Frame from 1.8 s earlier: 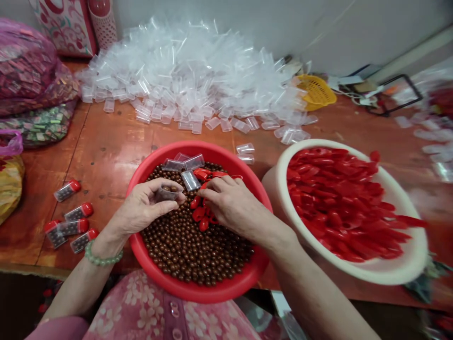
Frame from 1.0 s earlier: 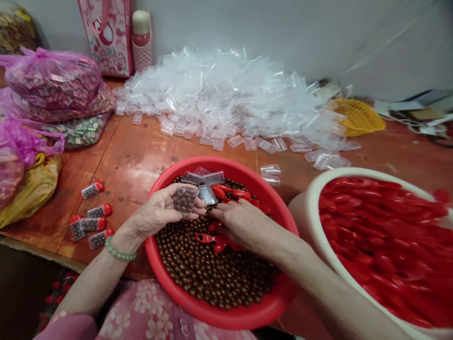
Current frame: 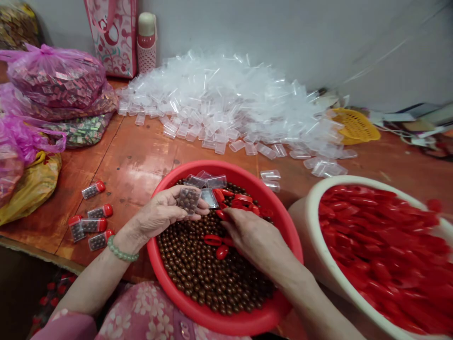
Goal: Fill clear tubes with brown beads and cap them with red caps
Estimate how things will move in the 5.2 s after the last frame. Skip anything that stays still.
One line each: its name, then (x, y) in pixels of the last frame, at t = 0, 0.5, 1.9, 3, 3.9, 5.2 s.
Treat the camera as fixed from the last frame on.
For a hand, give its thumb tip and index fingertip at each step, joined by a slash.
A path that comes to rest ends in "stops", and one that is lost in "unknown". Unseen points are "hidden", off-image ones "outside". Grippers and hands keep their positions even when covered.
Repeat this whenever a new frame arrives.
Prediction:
clear plastic tube: (188, 199) (186, 202) (190, 209) (192, 209) (185, 207) (160, 205)
red plastic cap: (222, 214) (224, 181) (223, 189) (199, 201) (191, 197) (166, 194)
left hand: (193, 217)/(201, 194) (206, 217)/(200, 201) (208, 218)/(206, 210) (206, 220)/(205, 218) (204, 208)/(202, 214) (162, 183)/(173, 181)
right hand: (227, 220)/(223, 218) (220, 180)/(228, 165) (224, 189)/(217, 173) (203, 206)/(196, 197) (175, 223)/(186, 188) (177, 225)/(179, 186)

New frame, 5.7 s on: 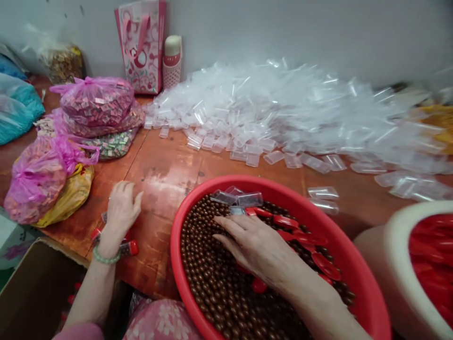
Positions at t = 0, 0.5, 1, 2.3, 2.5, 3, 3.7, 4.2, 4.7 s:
clear plastic tube: (141, 215) (112, 211) stops
red plastic cap: (149, 207) (120, 206) stops
clear plastic tube: hidden hidden hidden hidden hidden (221, 261) (215, 237) (209, 227) (218, 235)
clear plastic tube: hidden hidden hidden (206, 200) (215, 202) (224, 224) stops
left hand: (142, 192)/(138, 186) (197, 147)/(186, 133) (200, 167)/(200, 164) (230, 204)/(228, 198) (233, 210)/(232, 204) (227, 228)/(241, 211) (230, 244)/(238, 237) (227, 243)/(230, 225) (230, 254)/(239, 234)
right hand: (218, 234)/(213, 222) (224, 224)/(220, 223) (258, 206)/(255, 199) (217, 228)/(205, 224) (213, 244)/(208, 251) (223, 254)/(216, 259) (222, 247)/(218, 254) (234, 232)/(224, 235) (253, 235)/(242, 235)

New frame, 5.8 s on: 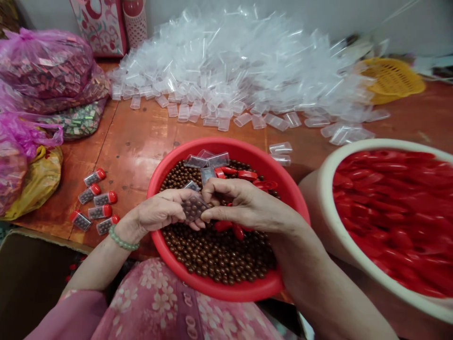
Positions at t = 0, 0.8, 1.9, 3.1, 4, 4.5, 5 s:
clear plastic tube: (194, 208) (188, 185) (184, 196) (185, 203) (182, 211) (182, 216) (136, 212)
red plastic cap: hidden hidden (189, 187) (189, 190) (186, 194) (182, 201) (140, 201)
left hand: (187, 224)/(207, 211) (199, 192)/(201, 188) (204, 202)/(199, 202) (195, 189)/(201, 204) (183, 185)/(200, 207) (183, 188)/(191, 205) (104, 190)/(113, 185)
right hand: (200, 215)/(213, 210) (232, 223)/(226, 232) (198, 194)/(195, 191) (205, 190)/(212, 174) (176, 212)/(176, 185) (174, 221)/(175, 190) (201, 191)/(196, 181)

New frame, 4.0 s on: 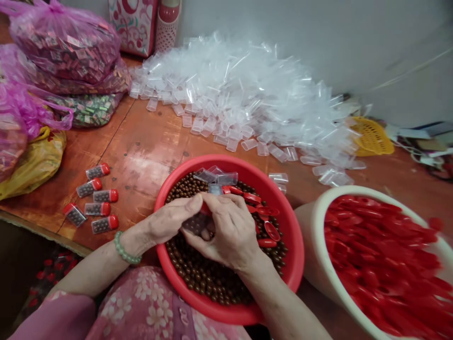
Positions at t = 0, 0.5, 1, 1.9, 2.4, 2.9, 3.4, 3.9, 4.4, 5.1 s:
clear plastic tube: (197, 223) (201, 227) (148, 215) (76, 200) stops
red plastic cap: (205, 207) (203, 211) (153, 204) (87, 195) stops
clear plastic tube: hidden hidden (196, 203) (191, 215) (189, 221) (206, 216) (214, 219) (211, 220) (206, 214) (198, 206)
red plastic cap: hidden hidden hidden hidden hidden hidden (242, 231) (226, 233) (224, 220) (227, 218)
left hand: (206, 197)/(216, 222) (196, 199)/(203, 218) (115, 186)/(123, 182) (183, 207)/(185, 191) (211, 240)/(188, 193) (212, 227)/(206, 195) (223, 229)/(226, 221) (221, 230)/(225, 223) (219, 225)/(219, 215) (221, 218)/(208, 211)
right hand: (187, 223)/(196, 195) (183, 231)/(193, 200) (211, 205)/(207, 194) (189, 229)/(180, 225) (191, 230)/(178, 214) (209, 230)/(194, 213) (244, 242)/(241, 240) (238, 241)/(233, 239) (232, 230)/(229, 236) (230, 229)/(231, 224)

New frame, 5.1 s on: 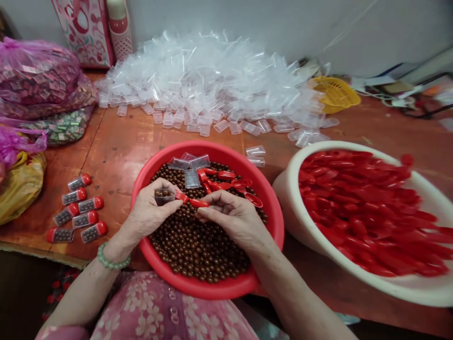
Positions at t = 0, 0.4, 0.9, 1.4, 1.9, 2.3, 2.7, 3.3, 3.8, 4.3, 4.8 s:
clear plastic tube: (165, 195) (175, 209) (174, 210) (170, 205) (167, 202) (167, 202) (168, 205) (169, 193) (165, 192) (162, 197) (156, 195)
red plastic cap: (193, 200) (194, 208) (187, 206) (196, 194) (180, 191) (184, 190) (189, 183) (192, 180) (187, 179) (176, 177) (167, 183)
left hand: (186, 202)/(175, 198) (191, 217)/(189, 213) (187, 218)/(181, 209) (190, 214)/(185, 206) (186, 212)/(187, 206) (186, 210)/(186, 206) (186, 212)/(190, 200) (180, 199)/(186, 188) (183, 199)/(185, 190) (185, 209)/(186, 198) (182, 204)/(183, 198)
right hand: (196, 209)/(201, 206) (196, 202)/(199, 190) (183, 212)/(182, 201) (199, 198)/(201, 186) (188, 196)/(184, 186) (192, 196)/(187, 186) (195, 187)/(194, 174) (195, 184)/(195, 172) (192, 184)/(192, 173) (181, 182)/(179, 171) (175, 189)/(172, 180)

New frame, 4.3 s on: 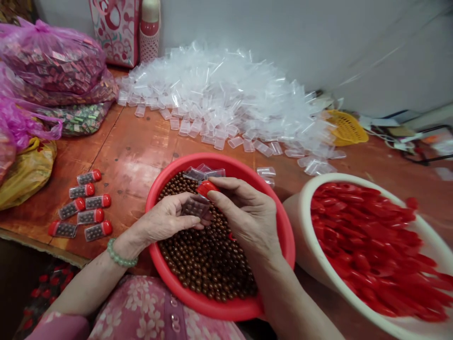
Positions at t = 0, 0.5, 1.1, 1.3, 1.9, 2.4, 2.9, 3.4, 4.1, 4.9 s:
clear plastic tube: (196, 208) (188, 205) (184, 202) (184, 206) hidden hidden (86, 183) stops
red plastic cap: (207, 188) (194, 192) (191, 194) (190, 197) (183, 215) (131, 195) (95, 181) stops
clear plastic tube: (205, 189) (205, 189) (205, 189) (205, 189) (205, 189) (205, 189) (205, 192) (204, 205) (202, 233) (196, 214)
left hand: (212, 223)/(210, 210) (207, 216)/(205, 210) (203, 210)/(208, 206) (205, 212)/(211, 207) (185, 207)/(192, 217) (124, 198)/(141, 205) (146, 193)/(153, 184) (181, 210)/(186, 209) (202, 238)/(202, 231) (202, 220)/(204, 207)
right hand: (208, 192)/(208, 181) (199, 199)/(197, 189) (183, 215)/(188, 184) (182, 218)/(186, 189) (177, 226)/(177, 204) (179, 223)/(174, 202) (206, 196)/(198, 191) (198, 217)/(187, 215) (204, 230)/(196, 233) (232, 207)/(229, 212)

